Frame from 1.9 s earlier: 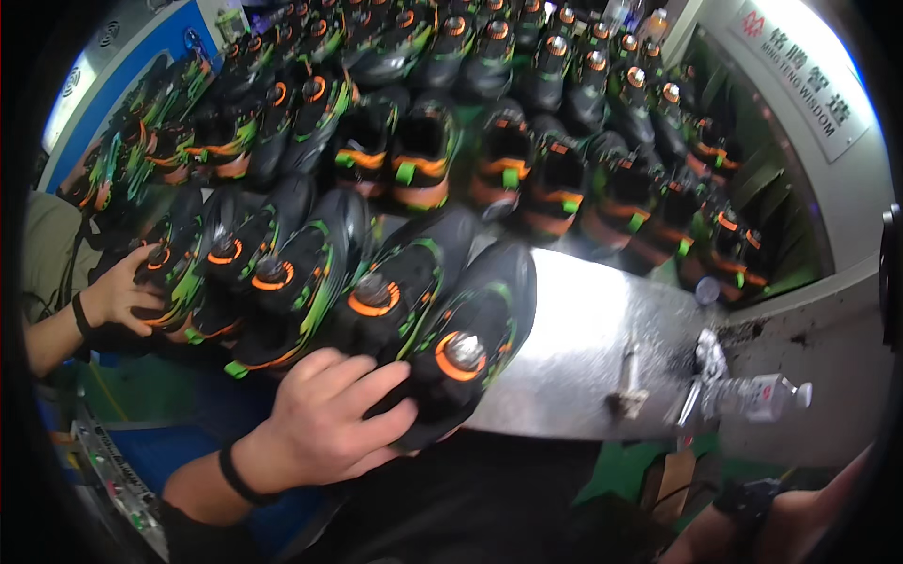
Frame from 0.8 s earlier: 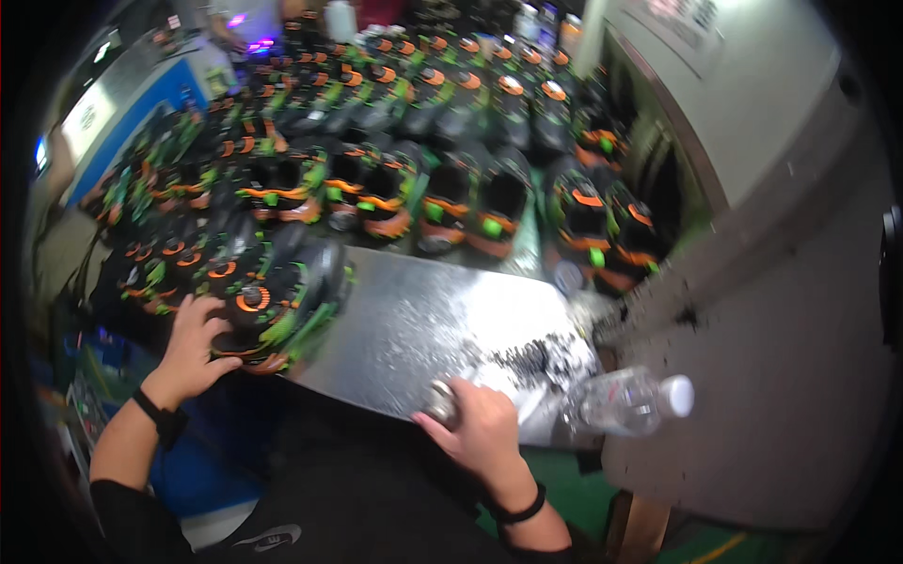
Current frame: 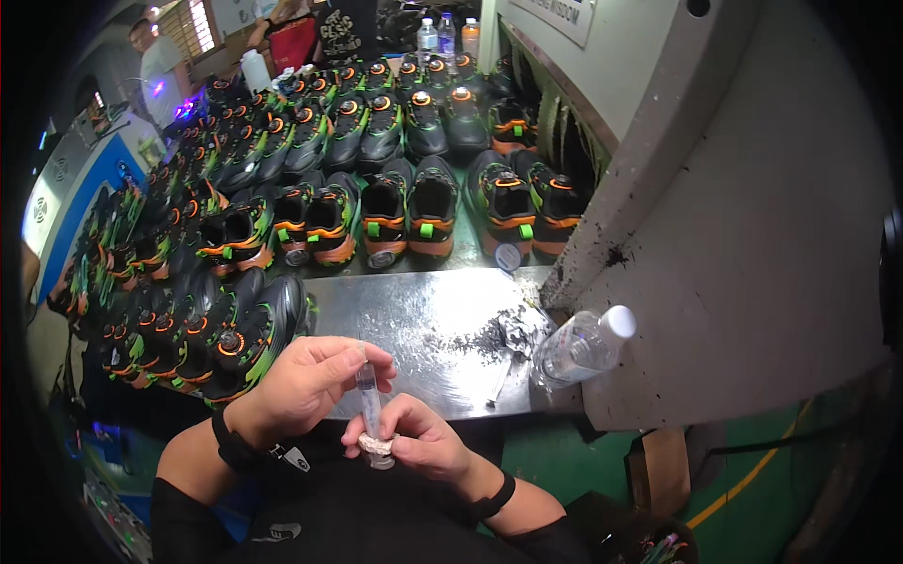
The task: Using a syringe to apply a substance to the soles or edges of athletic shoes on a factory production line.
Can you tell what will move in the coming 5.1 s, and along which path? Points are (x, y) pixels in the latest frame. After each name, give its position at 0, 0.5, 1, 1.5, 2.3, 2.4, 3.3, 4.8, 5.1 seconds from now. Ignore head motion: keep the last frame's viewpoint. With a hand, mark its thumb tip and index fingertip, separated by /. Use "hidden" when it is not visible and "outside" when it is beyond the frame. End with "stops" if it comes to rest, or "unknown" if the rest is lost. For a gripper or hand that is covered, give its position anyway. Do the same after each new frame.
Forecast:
clear syringe with taped flange: (372, 420) (384, 406) (430, 374) (419, 375) (403, 374) (398, 370) (402, 373) hidden hidden
left hand: (356, 352)/(386, 362) (391, 365)/(405, 375) (388, 352)/(381, 348) (353, 346)/(365, 302) unknown
right hand: (393, 446)/(381, 434) (379, 434)/(383, 422) (417, 397)/(421, 386) (408, 401)/(414, 391) (395, 405)/(402, 392) (391, 402)/(398, 390) (390, 401)/(397, 387) (378, 395)/(382, 371) (409, 409)/(412, 395)

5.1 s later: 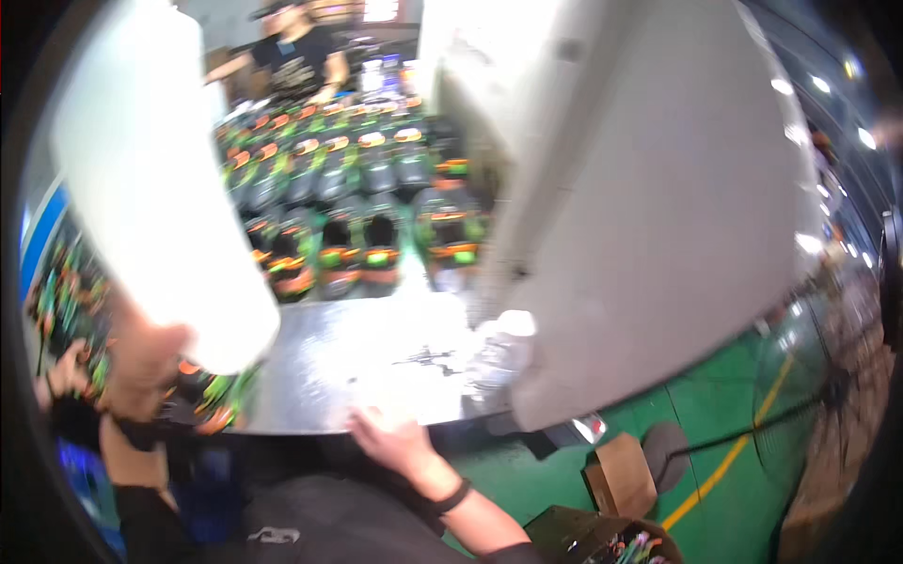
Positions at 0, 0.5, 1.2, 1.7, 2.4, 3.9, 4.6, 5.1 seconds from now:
clear syringe with taped flange: hidden (412, 423) (407, 387) (341, 359) (254, 339) hidden hidden (459, 453)
large white plastic bottle: (162, 197) (296, 354) (293, 385) (303, 388) (300, 390) (337, 397) (329, 408) (319, 406)
left hand: (161, 323)/(158, 260) (300, 423)/(249, 348) (295, 435)/(267, 361) (295, 432)/(272, 369) (294, 432)/(276, 368) (317, 434)/(288, 368) (284, 390)/(282, 357) (277, 382)/(282, 355)
right hand: (354, 422)/(355, 408) (400, 431)/(407, 403) (391, 400)/(394, 374) (322, 372)/(355, 349) (248, 358)/(260, 311) (346, 409)/(346, 396) (486, 450)/(486, 446) (459, 452)/(462, 450)

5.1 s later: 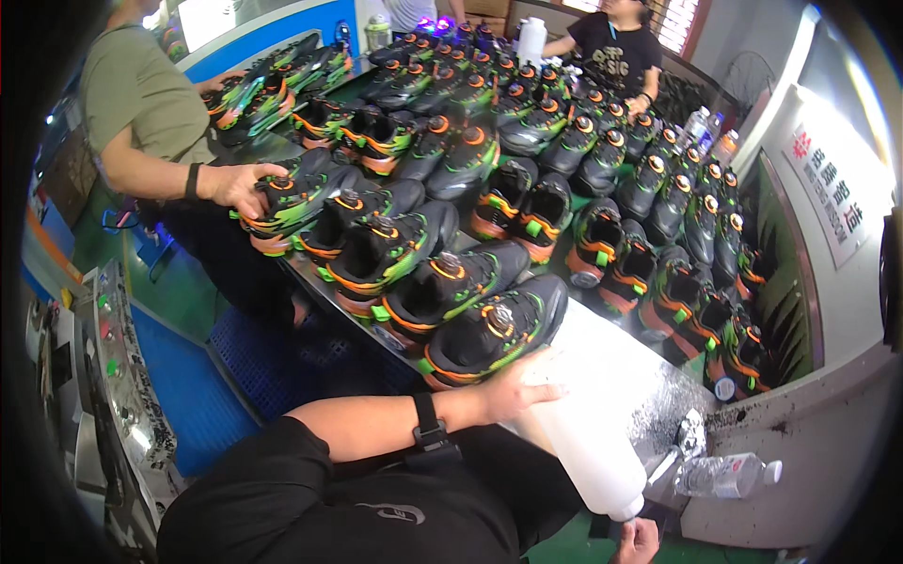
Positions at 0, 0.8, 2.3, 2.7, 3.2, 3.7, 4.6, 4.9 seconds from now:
clear syringe with taped flange: (628, 525) (620, 512) (580, 513) (572, 498) (578, 508) (577, 504) (575, 498) (573, 498)
large white plastic bottle: (581, 434) (578, 422) (547, 387) (497, 348) (558, 389) (556, 385) (565, 378) (579, 380)
left hand: (563, 391)/(564, 357) (544, 374)/(551, 333) (547, 305)/(557, 258) (473, 240)/(490, 247) (570, 316)/(565, 259) (568, 311)/(565, 256) (576, 313)/(577, 241) (597, 317)/(606, 242)
right hand: (629, 524)/(630, 523) (616, 510)/(619, 514) (578, 527)/(586, 521) (568, 514)/(579, 514) (579, 521)/(589, 524) (573, 519)/(585, 526) (578, 510)/(589, 521) (577, 513)/(590, 500)

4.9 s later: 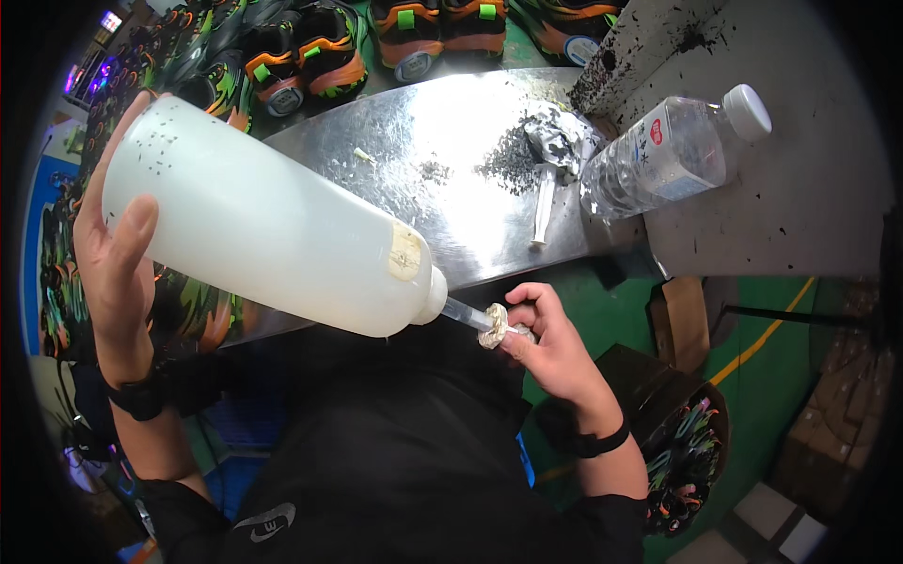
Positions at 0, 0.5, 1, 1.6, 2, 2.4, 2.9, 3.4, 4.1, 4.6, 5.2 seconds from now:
clear syringe with taped flange: (480, 320) (471, 327) (469, 323) (500, 332) (523, 336) (534, 331) (591, 312) (514, 291) (410, 358) (427, 362) hidden
large white plastic bottle: (265, 228) (260, 208) (260, 205) (314, 226) (346, 249) (344, 251) (213, 157) (206, 161) (206, 161) (206, 161) (206, 182)
left hand: (146, 192)/(143, 108) (152, 183)/(151, 69) (148, 181)/(152, 70) (193, 161)/(198, 83) (243, 194)/(255, 151) (350, 310)/(416, 220) (293, 267)/(257, 141) (261, 387)/(204, 285) (345, 401)/(357, 392) (262, 432)/(259, 367) unknown
right hand: (500, 335)/(506, 305) (485, 347)/(478, 305) (478, 338)/(486, 344) (521, 342)/(524, 355) (546, 350)/(546, 362) (561, 346)/(561, 355) (606, 355)/(574, 328) (483, 359)/(475, 285) (426, 364)/(424, 306) (415, 389)/(388, 356) (294, 277)/(353, 120)

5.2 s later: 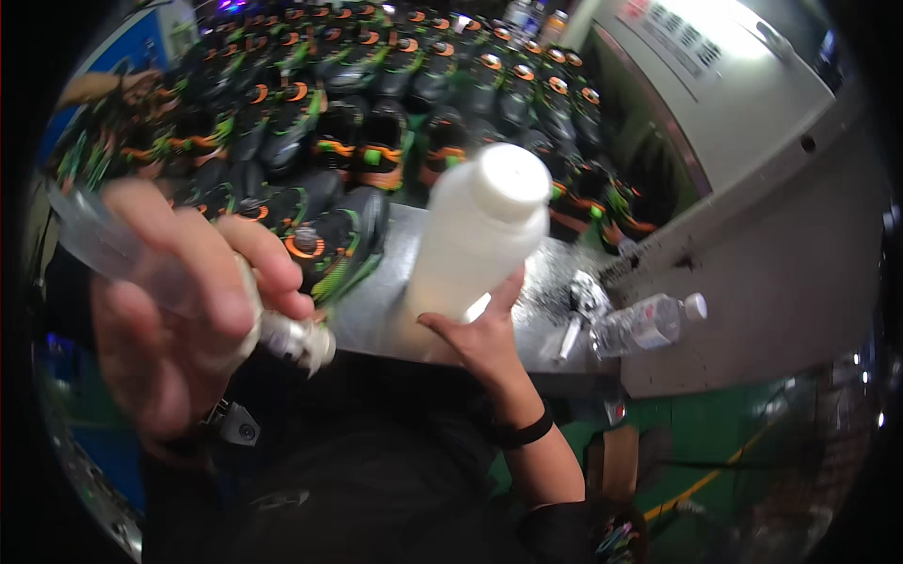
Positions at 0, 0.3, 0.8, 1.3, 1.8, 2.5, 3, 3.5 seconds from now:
clear syringe with taped flange: (190, 289) (115, 280) (304, 359) (91, 194) (136, 211) (292, 309) (371, 331) (375, 337)
large white plastic bottle: (477, 247) (485, 245) (535, 213) (578, 186) (605, 224) (658, 312) hidden hidden
left hand: (98, 306)/(186, 184) (81, 313)/(87, 243) unknown
right hand: (421, 318)/(509, 249) (444, 297)/(529, 255) (419, 273)/(514, 225) (478, 295)/(521, 267) (448, 305)/(530, 263) (532, 378)/(602, 312) unknown

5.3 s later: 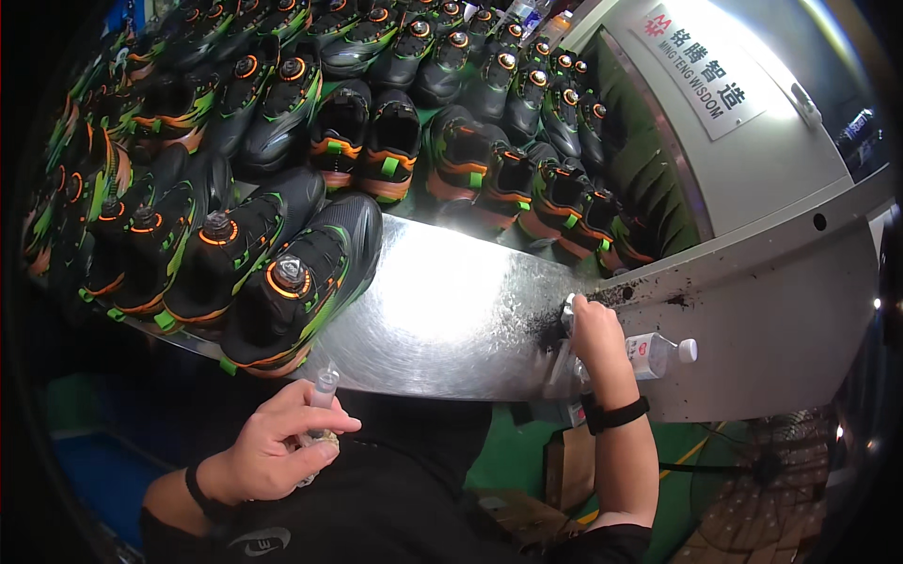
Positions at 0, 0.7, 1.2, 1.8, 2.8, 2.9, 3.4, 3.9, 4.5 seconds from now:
clear syringe with taped flange: (320, 412) (384, 412) (361, 421) (406, 417) (390, 400) (377, 417) (399, 406) (374, 419) (348, 417)
crumpled stained white rag: (570, 316) (437, 394) (399, 420) (428, 408) (415, 406) (422, 407) (419, 423) (590, 307) (588, 318)
left hand: (332, 450)/(355, 427) (403, 427)/(410, 397) (367, 443)/(375, 425) (405, 444)/(413, 418) (388, 419)/(396, 399) (390, 437)/(395, 415) (394, 418)/(405, 397) (375, 432)/(383, 406) (358, 432)/(364, 402)
right hand: (583, 316)/(581, 315) (463, 396)/(468, 372) (399, 427)/(398, 413) (431, 418)/(429, 408) (420, 395)/(412, 378) (428, 406)/(411, 396) (427, 396)/(410, 382) (589, 304)/(597, 300) (483, 288)/(486, 283)

